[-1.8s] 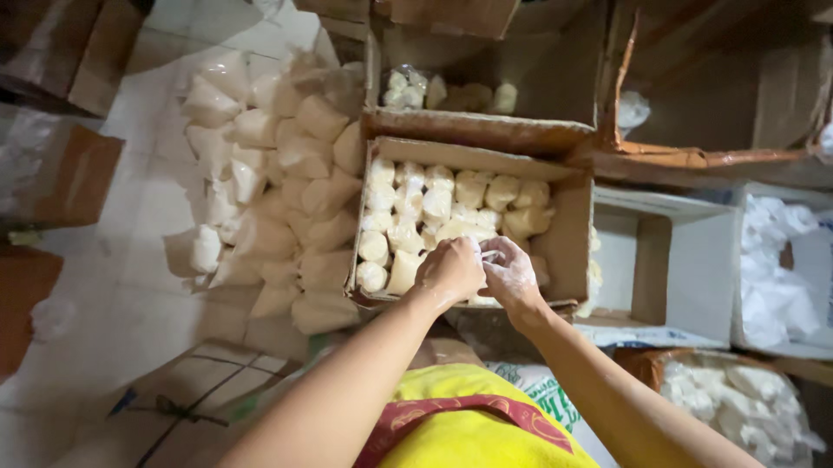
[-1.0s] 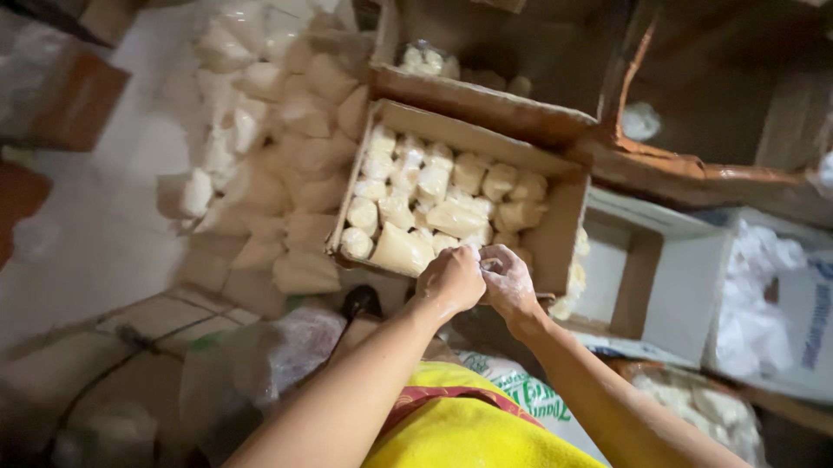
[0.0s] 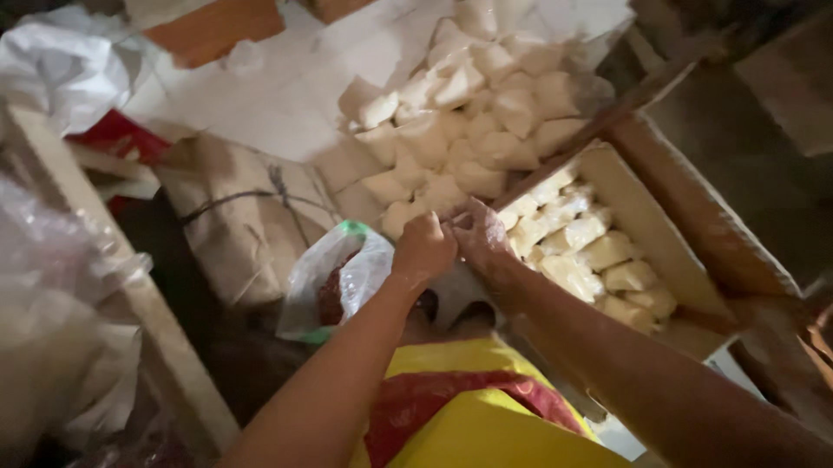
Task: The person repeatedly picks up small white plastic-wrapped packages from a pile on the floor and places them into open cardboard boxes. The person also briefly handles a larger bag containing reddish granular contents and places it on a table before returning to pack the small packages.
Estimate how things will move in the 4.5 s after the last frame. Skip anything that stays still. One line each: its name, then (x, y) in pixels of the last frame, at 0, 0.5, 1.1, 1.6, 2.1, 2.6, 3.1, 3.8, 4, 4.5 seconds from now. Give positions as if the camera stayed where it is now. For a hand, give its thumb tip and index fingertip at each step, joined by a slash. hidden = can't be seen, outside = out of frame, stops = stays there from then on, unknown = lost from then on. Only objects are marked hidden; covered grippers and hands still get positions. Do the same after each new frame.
clear plastic bag of reddish granules: (338, 283) (338, 283) (347, 212) (346, 192) (347, 190) (333, 194) (335, 198) (361, 226) (368, 233) (373, 220)
left hand: (445, 222)/(438, 226) (388, 207)/(384, 203) (319, 220)/(306, 211) (313, 212)/(289, 213) (306, 211)/(287, 213) (295, 212)/(288, 222) (282, 221)/(285, 233) (292, 259)/(314, 277) (293, 265)/(309, 281) (272, 239)/(286, 255)
right hand: (441, 226)/(448, 218) (401, 208)/(403, 197) (350, 175)/(350, 157) (349, 149)/(341, 119) (369, 156)/(373, 144) (371, 184)/(389, 169) (375, 191)/(390, 178) (403, 200)/(417, 193) (418, 205)/(431, 198) (438, 194)/(449, 191)

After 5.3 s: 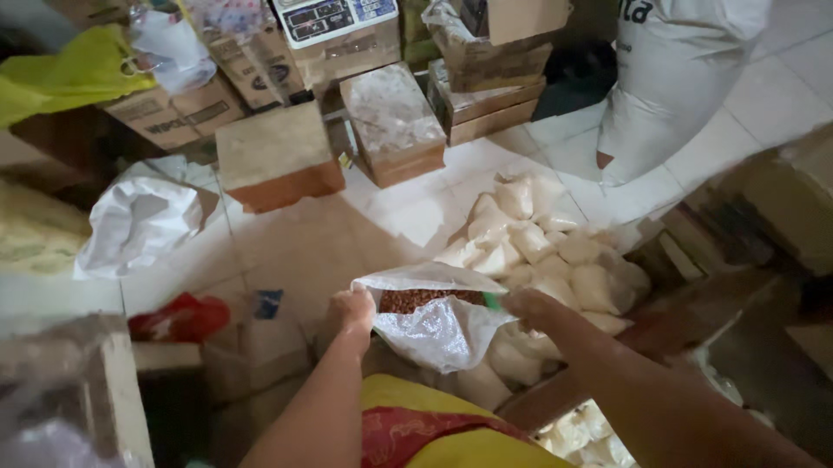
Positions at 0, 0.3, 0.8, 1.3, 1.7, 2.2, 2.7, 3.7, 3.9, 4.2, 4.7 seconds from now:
clear plastic bag of reddish granules: (432, 313) (425, 281) (362, 189) (326, 113) (328, 116) (328, 114) (323, 109) (331, 135) stops
left hand: (357, 283)/(357, 303) (348, 249)/(349, 269) (288, 172)/(291, 195) (266, 117)/(263, 125) (269, 102)/(269, 115) (277, 97)/(272, 105) (285, 101)/(268, 100) (350, 180)/(350, 185) (378, 215)/(379, 219) (427, 232)/(428, 234) (468, 265)/(468, 272)
right hand: (500, 308)/(507, 314) (493, 258)/(502, 270) (426, 177)/(438, 183) (381, 93)/(388, 97) (383, 94)/(386, 100) (381, 89)/(381, 100) (375, 79)/(371, 90) (403, 154)/(396, 162) (440, 191)/(432, 199) (496, 251)/(488, 255) (564, 364)/(553, 363)

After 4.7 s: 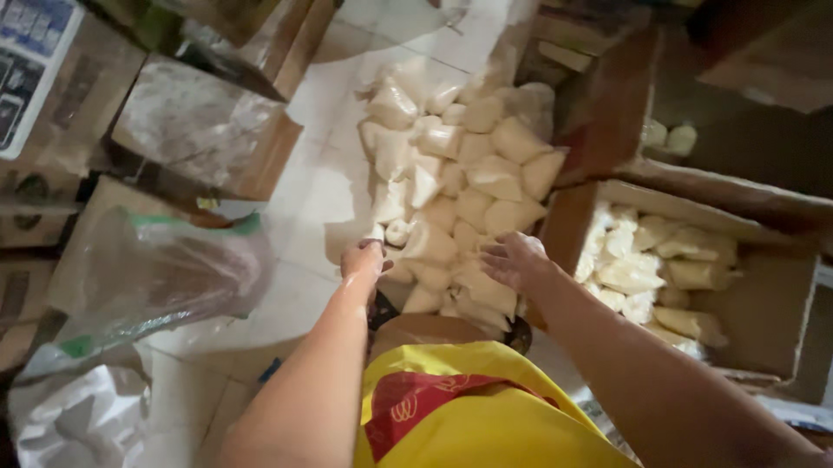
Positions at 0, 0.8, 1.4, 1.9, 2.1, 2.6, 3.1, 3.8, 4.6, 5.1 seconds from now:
left hand: (378, 242)/(383, 244) (491, 231)/(488, 230) (580, 261)/(575, 260) (609, 301)/(602, 300) (594, 290)/(589, 288) (579, 285)/(573, 286) (564, 382)/(556, 371) (612, 449)/(601, 422) (612, 424)/(598, 415) outside
right hand: (502, 239)/(496, 240) (624, 291)/(617, 292) (667, 355)/(662, 355) (676, 400)/(669, 394) (680, 392)/(674, 389) (624, 405)/(623, 405) (577, 451)/(583, 460) outside outside outside

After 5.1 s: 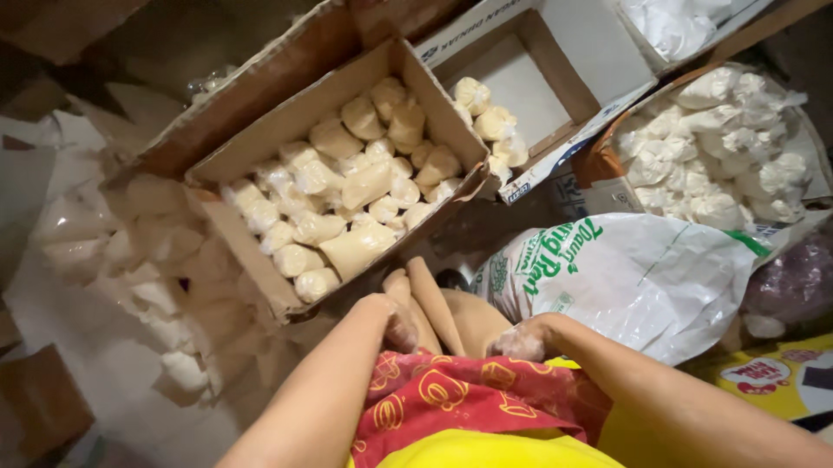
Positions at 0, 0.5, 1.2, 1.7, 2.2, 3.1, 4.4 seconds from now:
small white plastic-wrapped package: hidden hidden hidden hidden hidden (302, 312) (181, 299)
left hand: (407, 352)/(403, 352) (450, 243)/(445, 235) (416, 194)/(425, 189) (357, 186)/(356, 182) (240, 230)/(226, 231) (274, 343)/(272, 343) (121, 313)/(140, 298)
right hand: (497, 360)/(497, 362) (492, 298)/(494, 297) (424, 198)/(417, 190) (362, 187)/(361, 178) (251, 237)/(248, 228) (277, 349)/(268, 345) (204, 328)/(185, 283)

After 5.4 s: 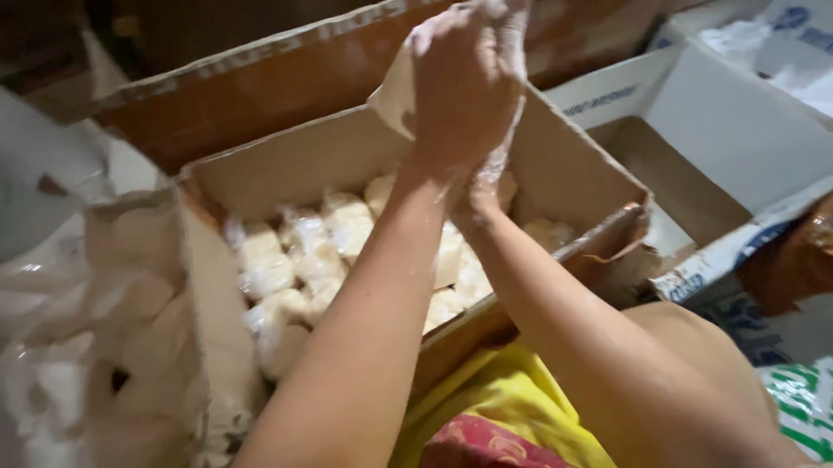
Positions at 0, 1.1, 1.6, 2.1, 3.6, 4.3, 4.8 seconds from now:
small white plastic-wrapped package: (401, 94) hidden (664, 167) stops
left hand: (517, 2)/(513, 15) (731, 115)/(727, 115) (529, 65)/(526, 78) (356, 91)/(361, 102) outside outside outside
right hand: (427, 128)/(477, 87) (728, 118)/(699, 120) (573, 87)/(591, 58) (389, 108)/(388, 76) (318, 461)/(310, 451) outside/(362, 466) outside

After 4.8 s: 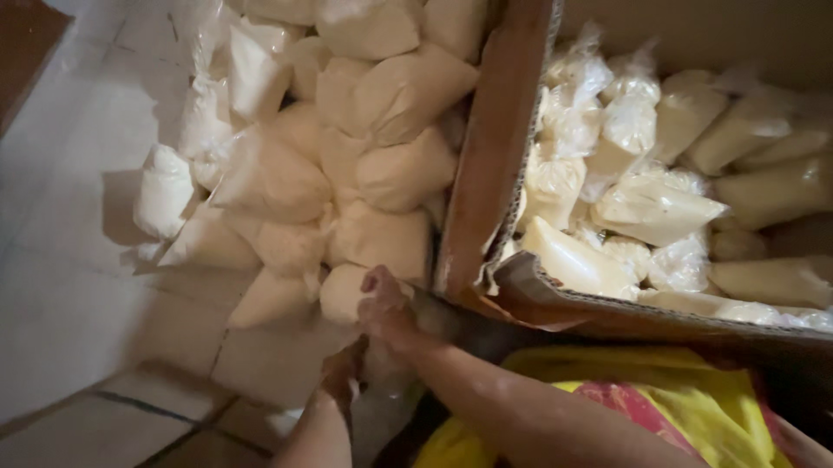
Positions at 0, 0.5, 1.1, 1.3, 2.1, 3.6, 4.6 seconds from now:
small white plastic-wrapped package: (351, 294) (303, 176) outside outside hidden outside outside
small white plastic-wrapped package: (384, 371) (356, 322) (355, 195) outside hidden outside outside
left hand: (372, 344)/(374, 352) (355, 216)/(360, 228) outside/(303, 31) outside unknown
right hand: (368, 300)/(366, 287) (332, 190)/(334, 174) outside outside unknown

